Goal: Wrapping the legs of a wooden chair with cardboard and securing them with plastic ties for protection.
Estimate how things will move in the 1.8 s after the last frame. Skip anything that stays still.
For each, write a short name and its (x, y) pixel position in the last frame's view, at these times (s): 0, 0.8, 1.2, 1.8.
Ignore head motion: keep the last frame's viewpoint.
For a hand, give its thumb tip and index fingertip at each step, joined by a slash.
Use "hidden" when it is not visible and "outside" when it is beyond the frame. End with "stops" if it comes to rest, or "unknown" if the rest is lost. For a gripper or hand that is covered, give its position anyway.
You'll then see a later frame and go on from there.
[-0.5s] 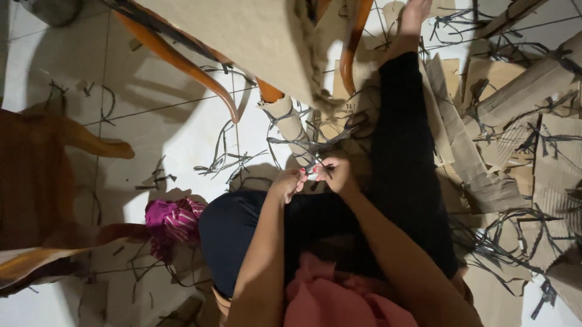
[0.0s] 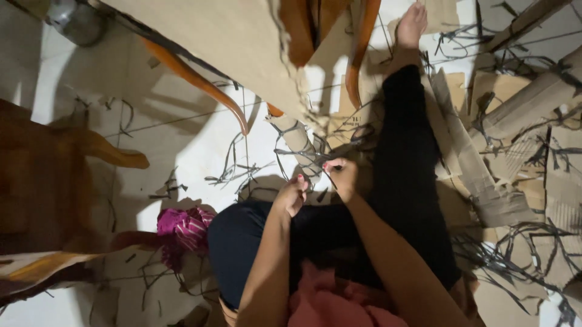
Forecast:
black plastic tie: (316, 169) (319, 185) (305, 182) (272, 187)
wooden chair with cardboard-wrapped leg: (296, 50) (296, 50) (296, 50) (200, 35)
left hand: (304, 173)/(303, 176) (308, 177)/(298, 164) (306, 172)/(306, 171) (282, 172)/(275, 170)
right hand: (328, 163)/(325, 162) (288, 179)/(285, 162) (289, 184)/(289, 174) (280, 193)/(282, 192)

